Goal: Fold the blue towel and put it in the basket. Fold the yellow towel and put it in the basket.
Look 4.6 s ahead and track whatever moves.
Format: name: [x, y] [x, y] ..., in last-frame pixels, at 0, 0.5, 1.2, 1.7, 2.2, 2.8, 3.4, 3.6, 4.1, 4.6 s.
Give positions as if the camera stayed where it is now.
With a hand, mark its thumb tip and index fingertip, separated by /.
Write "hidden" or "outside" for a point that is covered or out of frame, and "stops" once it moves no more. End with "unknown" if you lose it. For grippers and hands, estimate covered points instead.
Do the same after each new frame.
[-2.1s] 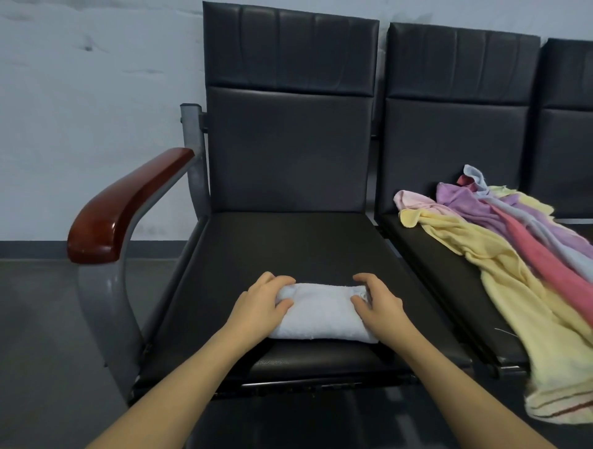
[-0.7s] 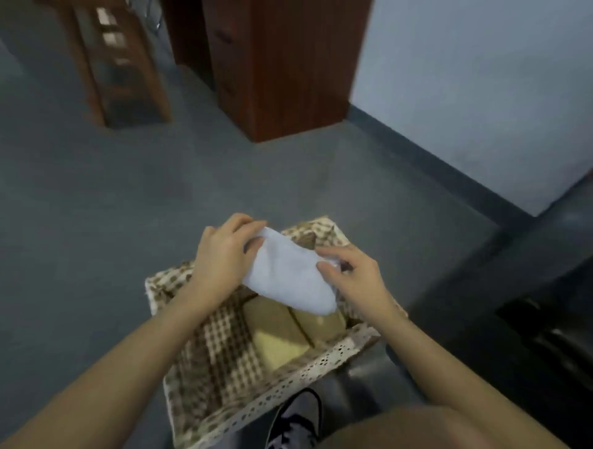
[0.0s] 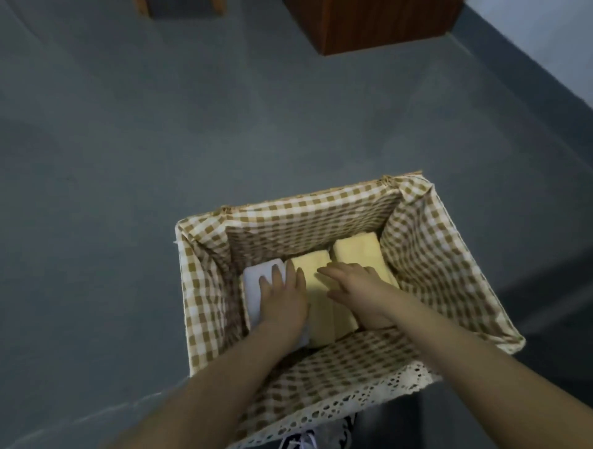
light blue towel: [269, 298] [264, 299] [267, 318] hidden hidden hidden hidden hidden hidden hidden
left hand: [307, 297]/[297, 264] [296, 319]/[284, 297] [363, 248]/[355, 220] unknown
right hand: [326, 290]/[315, 264] [323, 310]/[304, 273] [401, 262]/[397, 217] unknown

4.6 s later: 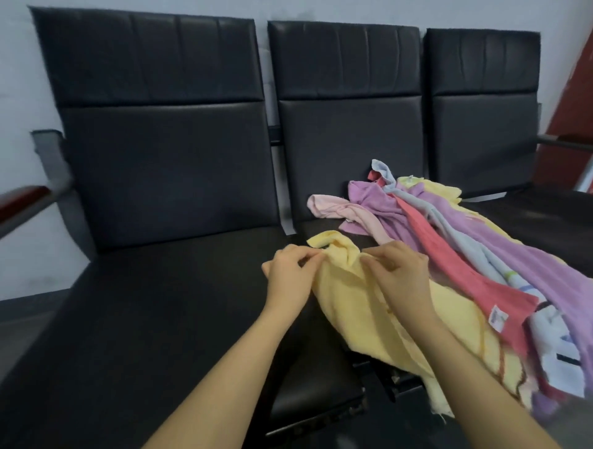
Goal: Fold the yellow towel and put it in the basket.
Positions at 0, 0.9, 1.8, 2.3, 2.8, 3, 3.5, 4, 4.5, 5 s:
yellow towel with red and orange stripes: [371, 310] [219, 378] [231, 384] [229, 386] [193, 391] [193, 396] [188, 405] [139, 408] [84, 326] [30, 344]
left hand: [324, 251]/[329, 252] [155, 344]/[139, 327] [169, 368]/[184, 344] [176, 352]/[180, 357] [116, 314]/[126, 311] [123, 316]/[130, 313] [113, 332]/[123, 318] [56, 287]/[58, 260] [27, 184]/outside outside
right hand: [361, 258]/[358, 256] [195, 337]/[200, 308] [245, 322]/[243, 328] [243, 301]/[239, 303] [221, 303]/[221, 296] [197, 332]/[218, 310] [184, 341]/[190, 316] [177, 287]/[171, 283] [184, 139]/[176, 117] [152, 83]/[82, 25]

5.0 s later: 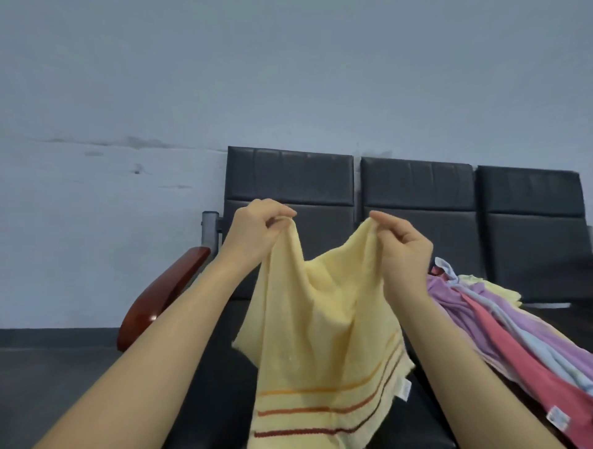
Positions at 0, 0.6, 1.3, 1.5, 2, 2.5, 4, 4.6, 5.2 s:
yellow towel with red and orange stripes: [324, 333] [288, 353] [299, 369] [300, 375] [300, 348] [323, 309] [308, 302] [302, 331] [306, 382]
left hand: [284, 220]/[296, 212] [293, 243]/[288, 231] [301, 284]/[303, 285] [294, 282]/[301, 275] [273, 244]/[278, 230] [232, 209]/[236, 196] [245, 235]/[248, 237] [228, 297]/[232, 297] [257, 343]/[251, 336]
right hand: [381, 230]/[372, 215] [303, 256]/[307, 243] [324, 271]/[320, 261] [329, 282]/[325, 274] [364, 258]/[370, 236] [424, 222]/[421, 202] [377, 245]/[378, 241] [384, 302]/[380, 300] [366, 343]/[364, 349]

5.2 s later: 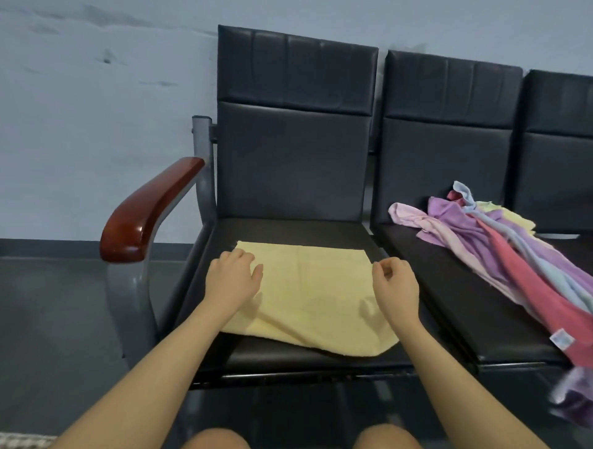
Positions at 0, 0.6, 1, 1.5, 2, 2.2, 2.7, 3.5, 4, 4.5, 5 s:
yellow towel with red and orange stripes: [310, 298] [304, 308] [306, 306] [311, 298] [310, 311] [309, 313] [309, 310] [305, 236] [322, 246] [324, 253] [318, 267]
left hand: [259, 259]/[252, 252] [252, 238]/[247, 235] [252, 232]/[252, 236] [255, 229]/[256, 230] [260, 242]/[259, 245] [258, 245]/[255, 249] [242, 253]/[246, 244] [218, 145]/[223, 127] [210, 146]/[211, 124] [209, 131]/[212, 130] [228, 175]/[233, 177]
right hand: [377, 263]/[374, 269] [356, 247]/[361, 252] [362, 246]/[359, 248] [384, 249]/[381, 241] [378, 268]/[377, 261] [373, 267]/[381, 263] [371, 257]/[371, 247] [420, 163]/[416, 152] [453, 167]/[446, 157] [469, 170]/[464, 165] [420, 199]/[418, 195]

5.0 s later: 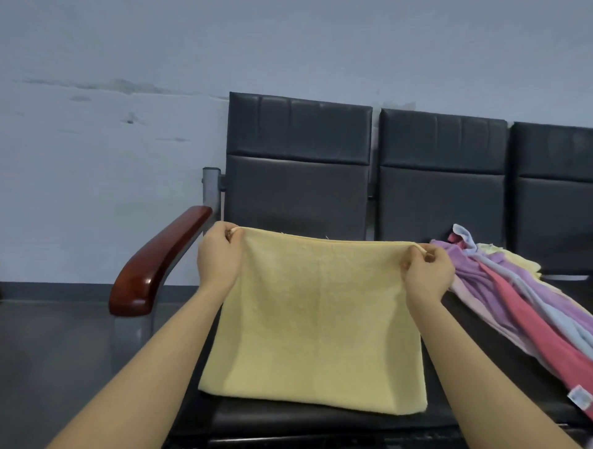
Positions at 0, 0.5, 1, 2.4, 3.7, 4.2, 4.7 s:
yellow towel with red and orange stripes: [320, 319] [320, 225] [321, 309] [313, 336] [303, 367] [290, 365] [309, 367]
left hand: [234, 230]/[239, 231] [242, 173]/[244, 173] [230, 262]/[234, 263] [270, 291]/[268, 284] [237, 348]/[230, 338] [230, 321]/[232, 300] [300, 317]/[307, 304]
right hand: [417, 250]/[415, 246] [408, 193]/[409, 186] [416, 273]/[411, 267] [374, 307]/[373, 303] [307, 356]/[299, 344] [281, 359]/[278, 336] [334, 349]/[329, 339]

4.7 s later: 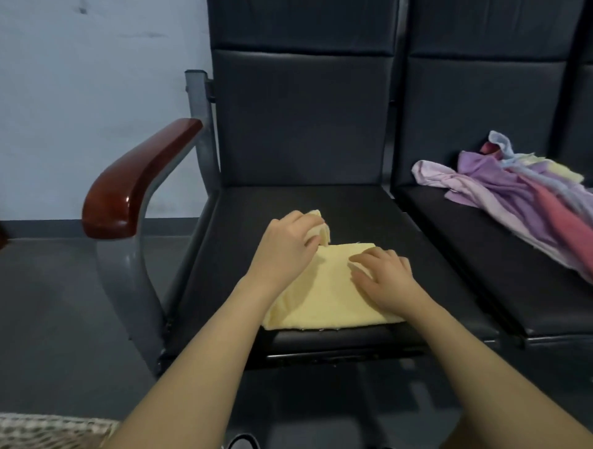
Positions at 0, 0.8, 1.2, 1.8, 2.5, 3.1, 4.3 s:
yellow towel with red and orange stripes: [326, 287] [351, 287] [345, 286] [339, 273] [337, 270] [347, 276] [345, 266]
left hand: [314, 235]/[322, 219] [339, 250]/[335, 241] [335, 265]/[332, 251] [325, 255]/[328, 245] [334, 303]/[329, 306] [326, 321]/[330, 307] [342, 306]/[331, 298]
right hand: [353, 269]/[347, 259] [375, 252]/[383, 240] [379, 245]/[383, 224] [355, 241]/[348, 234] [365, 297]/[360, 288] [390, 301]/[382, 294] [373, 299]/[369, 296]

